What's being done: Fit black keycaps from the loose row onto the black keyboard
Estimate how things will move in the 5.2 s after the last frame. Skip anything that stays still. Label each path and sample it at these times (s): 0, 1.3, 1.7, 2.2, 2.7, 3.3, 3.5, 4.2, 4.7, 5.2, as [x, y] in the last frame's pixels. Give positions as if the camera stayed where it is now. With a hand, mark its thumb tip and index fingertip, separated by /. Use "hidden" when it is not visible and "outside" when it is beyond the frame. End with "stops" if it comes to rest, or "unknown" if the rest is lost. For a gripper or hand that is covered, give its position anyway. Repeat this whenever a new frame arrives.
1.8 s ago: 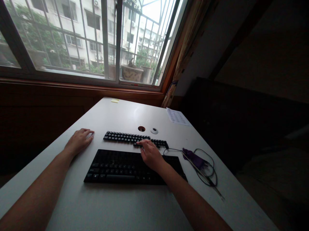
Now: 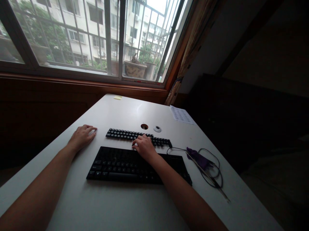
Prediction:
black keycap: [134, 148] [141, 164] [139, 165] [139, 166] hidden hidden hidden hidden hidden hidden
right hand: [133, 147]/[133, 145] [142, 164]/[141, 164] [139, 166]/[139, 165] [139, 168]/[139, 165] [143, 164]/[145, 161] [143, 165]/[144, 163] [143, 163]/[142, 164] [140, 183]/[136, 169] [143, 183]/[138, 170] [144, 183]/[138, 171]

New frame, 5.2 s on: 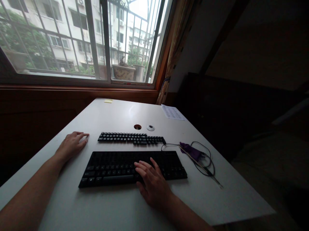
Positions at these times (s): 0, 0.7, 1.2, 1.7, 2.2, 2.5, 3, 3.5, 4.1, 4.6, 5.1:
black keycap: [135, 142] [135, 142] [135, 142] [135, 142] [132, 145] [131, 147] [131, 147] [140, 164] [139, 167] [140, 169] hidden
right hand: [140, 182]/[133, 171] [140, 182]/[134, 170] [141, 169]/[136, 160] [140, 147]/[135, 142] [137, 150]/[131, 145] [135, 148]/[131, 143] [132, 148]/[129, 145] [142, 164]/[140, 164] [140, 166]/[138, 166] [141, 175]/[136, 168] [143, 186]/[137, 170]

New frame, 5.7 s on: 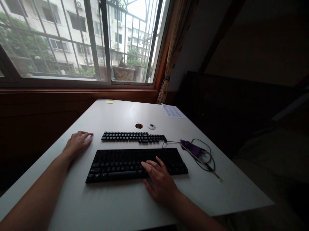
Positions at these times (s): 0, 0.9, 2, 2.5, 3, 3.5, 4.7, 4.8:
black keycap: [140, 141] [140, 141] [140, 141] [140, 141] [140, 141] [136, 145] [147, 162] [147, 162]
right hand: [146, 180]/[140, 165] [148, 179]/[140, 168] [145, 180]/[139, 169] [147, 154]/[141, 148] [145, 146]/[139, 141] [141, 146]/[135, 142] [149, 163]/[146, 163] [148, 163]/[146, 163]

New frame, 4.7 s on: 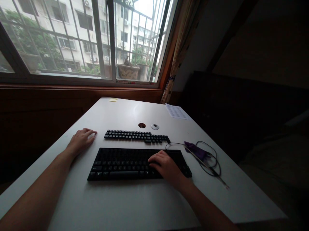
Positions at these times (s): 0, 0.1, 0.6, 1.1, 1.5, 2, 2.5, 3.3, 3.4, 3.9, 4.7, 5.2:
right hand: [151, 164]/[149, 163] [150, 164]/[148, 163] [149, 163]/[148, 165] [150, 168]/[146, 164] [151, 170]/[145, 165] [151, 171]/[146, 164] [153, 167]/[148, 163] [154, 168]/[148, 164] [154, 168]/[147, 164] [149, 171]/[142, 166] stops

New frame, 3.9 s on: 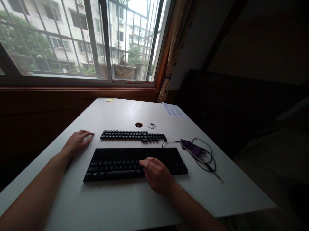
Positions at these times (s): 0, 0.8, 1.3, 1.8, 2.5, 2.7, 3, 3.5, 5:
wide black keycap: [144, 140] [144, 140] [144, 140] [144, 140] [139, 144] [139, 143] [139, 143] [147, 152] [152, 161]
right hand: [145, 169]/[139, 165] [146, 169]/[139, 166] [147, 169]/[139, 165] [151, 144]/[145, 140] [144, 144]/[140, 141] [142, 143]/[140, 141] [141, 144]/[139, 142] [151, 154]/[148, 152] [153, 160]/[151, 163]

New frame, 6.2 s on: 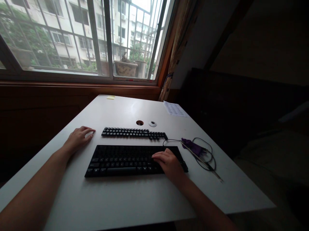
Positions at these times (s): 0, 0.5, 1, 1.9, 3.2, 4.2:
right hand: [155, 157]/[151, 159] [155, 159]/[150, 160] [154, 162]/[150, 159] [151, 174]/[147, 162] [152, 172]/[148, 163] [153, 170]/[148, 164]

